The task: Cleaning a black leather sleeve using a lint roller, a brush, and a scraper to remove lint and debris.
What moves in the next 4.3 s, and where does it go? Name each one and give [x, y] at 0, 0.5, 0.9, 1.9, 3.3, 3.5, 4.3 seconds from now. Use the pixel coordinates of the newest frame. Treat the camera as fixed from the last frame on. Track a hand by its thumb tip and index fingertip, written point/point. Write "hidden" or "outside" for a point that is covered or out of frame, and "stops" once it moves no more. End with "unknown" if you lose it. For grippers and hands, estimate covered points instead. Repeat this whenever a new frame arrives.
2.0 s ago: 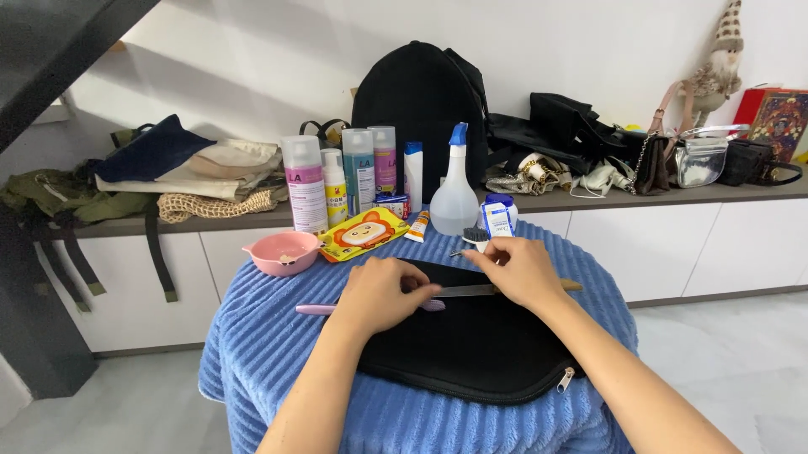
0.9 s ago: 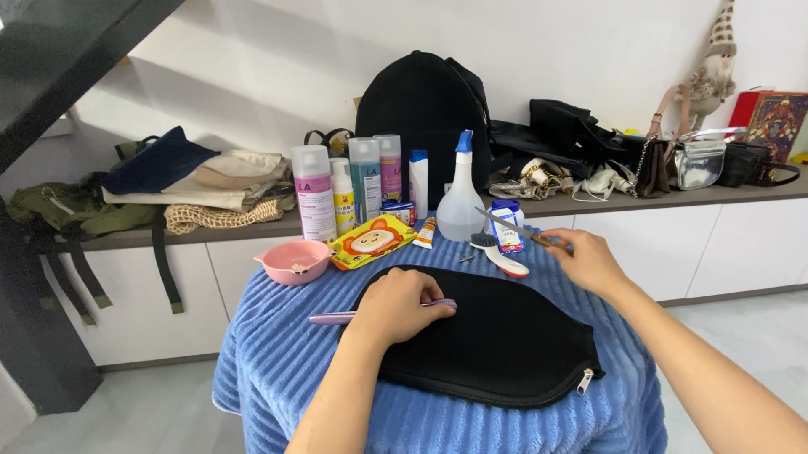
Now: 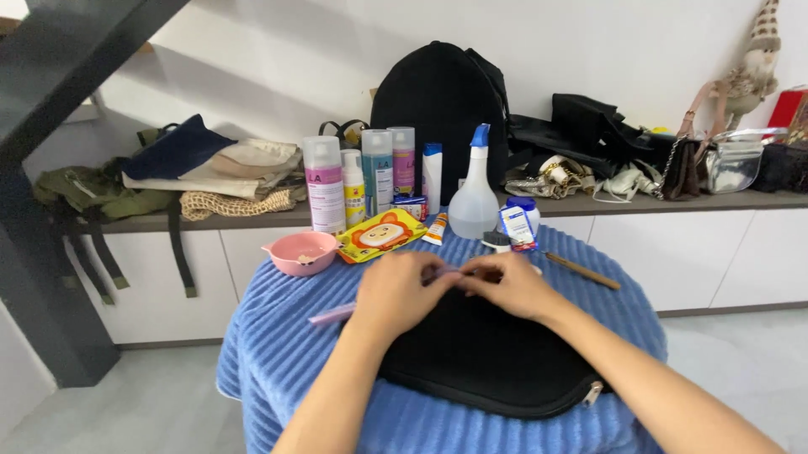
metal scraper with wooden handle: [566, 264] [566, 264] [566, 264] [566, 264] [527, 190] [502, 220] [509, 235]
lilac toothbrush: [385, 294] [488, 311] [530, 232] [488, 269] stops
white scrub brush with dark bristles: [505, 248] [505, 248] [505, 248] [537, 242] [427, 227] [442, 241] [448, 240]
left hand: [455, 279]/[446, 272] [497, 306]/[512, 286] [449, 250]/[441, 215] [457, 266]/[451, 240] [454, 225]/[447, 212] [470, 242]/[465, 226] [472, 242]/[470, 233]
right hand: [459, 282]/[452, 273] [439, 280]/[421, 281] [524, 239]/[537, 255] [520, 238]/[538, 212] [517, 192]/[509, 191] [496, 224]/[489, 184] [482, 228]/[472, 189]

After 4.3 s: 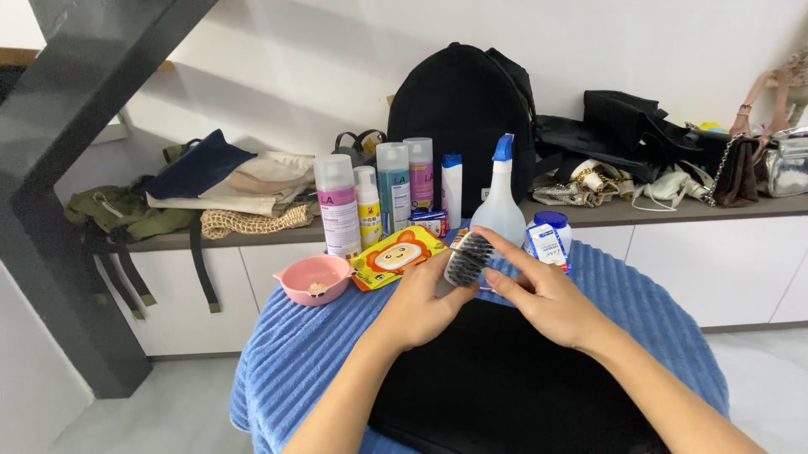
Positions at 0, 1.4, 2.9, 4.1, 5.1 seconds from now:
metal scraper with wooden handle: [518, 276] [516, 263] [509, 276] [514, 274] [526, 251]
left hand: [475, 287]/[475, 273] [466, 288]/[463, 276] [455, 285]/[457, 266] [449, 294]/[455, 274] [438, 283]/[447, 260]
right hand: [486, 272]/[477, 225] [496, 255]/[482, 230] [493, 280]/[482, 236] [508, 274]/[487, 235] [511, 259]/[498, 225]

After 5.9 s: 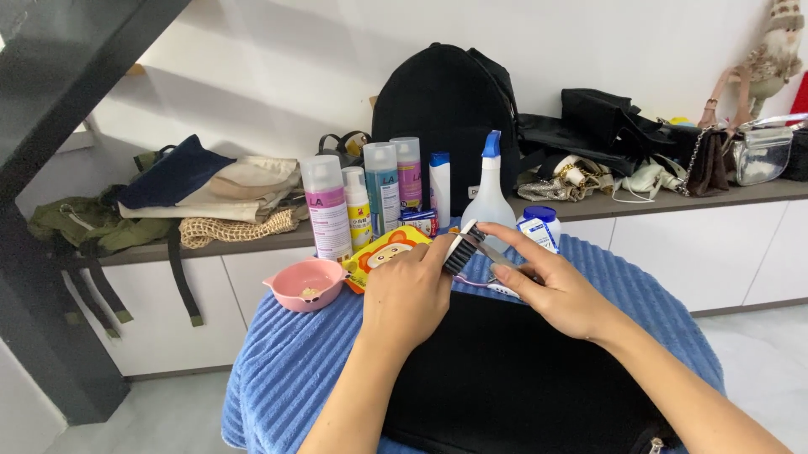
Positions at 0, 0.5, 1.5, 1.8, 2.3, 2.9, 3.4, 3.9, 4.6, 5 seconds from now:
metal scraper with wooden handle: [513, 266] [515, 263] [519, 267] [519, 258] [515, 277] [513, 286] [515, 269] [512, 281] stops
white scrub brush with dark bristles: [444, 265] [445, 266] [440, 263] [444, 266] [422, 268] [423, 275] [427, 278] [426, 280] [411, 271] [413, 273]
left hand: [441, 273]/[451, 245] [443, 274]/[451, 245] [444, 272]/[452, 242] [446, 275]/[458, 246] [428, 276]/[452, 259] [431, 284]/[453, 267] [444, 292]/[460, 269] [443, 293]/[457, 279] [410, 281]/[431, 256] [409, 281]/[431, 257]
right hand: [501, 266]/[480, 226] [499, 260]/[478, 225] [508, 265]/[485, 221] [511, 258]/[488, 219] [510, 273]/[481, 232] [497, 288]/[462, 252] [502, 268]/[474, 233] [502, 275]/[468, 242] [507, 277]/[477, 256] [510, 277]/[477, 256]

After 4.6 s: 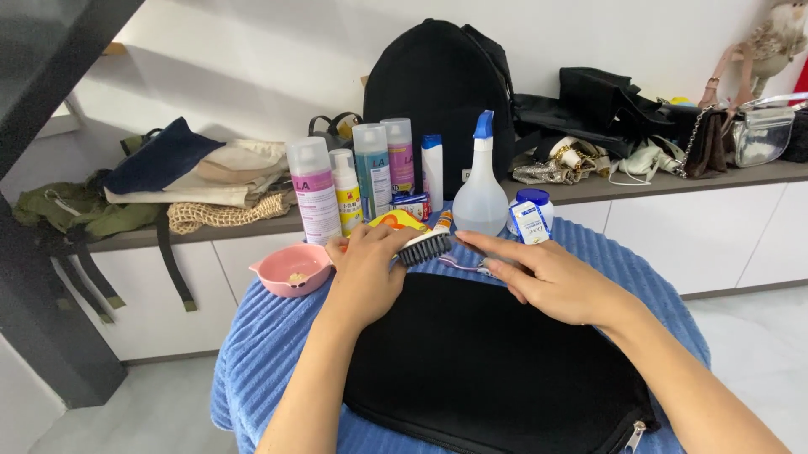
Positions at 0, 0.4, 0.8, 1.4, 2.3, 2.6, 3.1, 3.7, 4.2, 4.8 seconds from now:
left hand: [398, 265]/[419, 239] [397, 265]/[420, 241] [396, 266]/[417, 238] [403, 267]/[421, 237] [413, 275]/[429, 242] [413, 277]/[431, 243] [411, 276]/[428, 241] [412, 273]/[430, 242] [403, 272]/[426, 241] [396, 268]/[419, 238]

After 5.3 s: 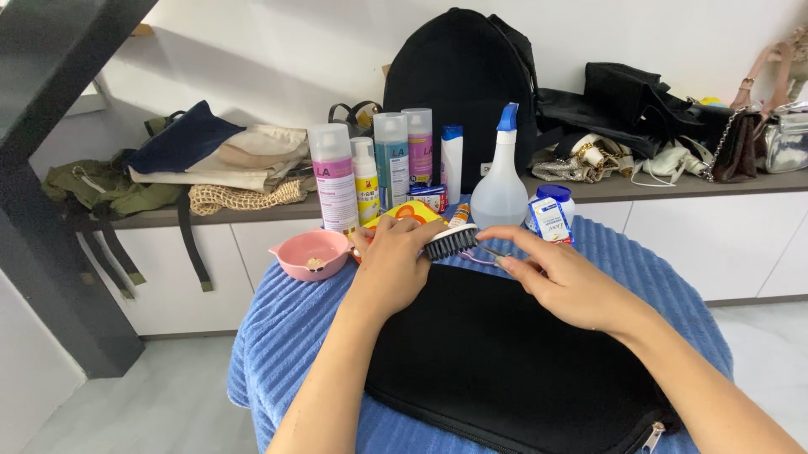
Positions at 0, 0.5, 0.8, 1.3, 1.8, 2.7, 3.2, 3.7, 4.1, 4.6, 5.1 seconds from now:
metal scraper with wooden handle: [509, 260] [509, 260] [509, 263] [505, 261] [507, 255] [511, 256] [510, 252] [500, 269] [512, 254] [511, 250] [523, 248]
left hand: [419, 261]/[445, 229] [418, 257]/[445, 226] [418, 259]/[443, 229] [429, 261]/[450, 232] [450, 267]/[465, 243] [439, 257]/[454, 235] [447, 262]/[460, 243] [437, 253]/[451, 224] [437, 257]/[454, 232] [443, 260]/[458, 237] [449, 259]/[467, 237]
right hand: [512, 260]/[482, 237] [511, 255]/[480, 240] [512, 257]/[481, 248] [508, 261]/[477, 233] [513, 257]/[481, 236] [511, 263]/[483, 226] [511, 257]/[481, 231] [500, 275]/[469, 254] [509, 262]/[480, 226] [507, 259]/[479, 227] [518, 251]/[485, 224]

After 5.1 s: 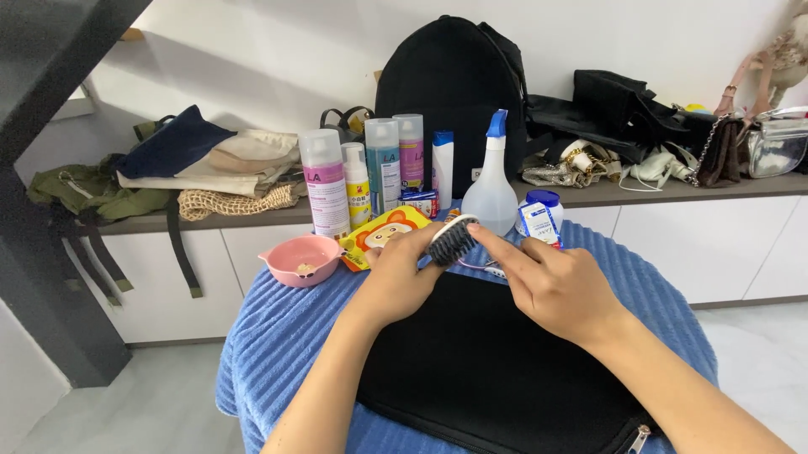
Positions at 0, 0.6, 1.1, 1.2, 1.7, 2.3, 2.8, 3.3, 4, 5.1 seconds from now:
left hand: [440, 264]/[458, 242] [460, 263]/[472, 241] [430, 263]/[452, 233] [426, 263]/[448, 234] [415, 256]/[442, 234] [417, 261]/[434, 234] stops
right hand: [508, 256]/[476, 229] [525, 248]/[484, 220] [513, 247]/[488, 221] [505, 254]/[479, 225] [499, 258]/[472, 234] [500, 247]/[473, 222] [497, 244]/[474, 219] [504, 244]/[480, 221] [501, 255]/[476, 227] [499, 255]/[476, 227]

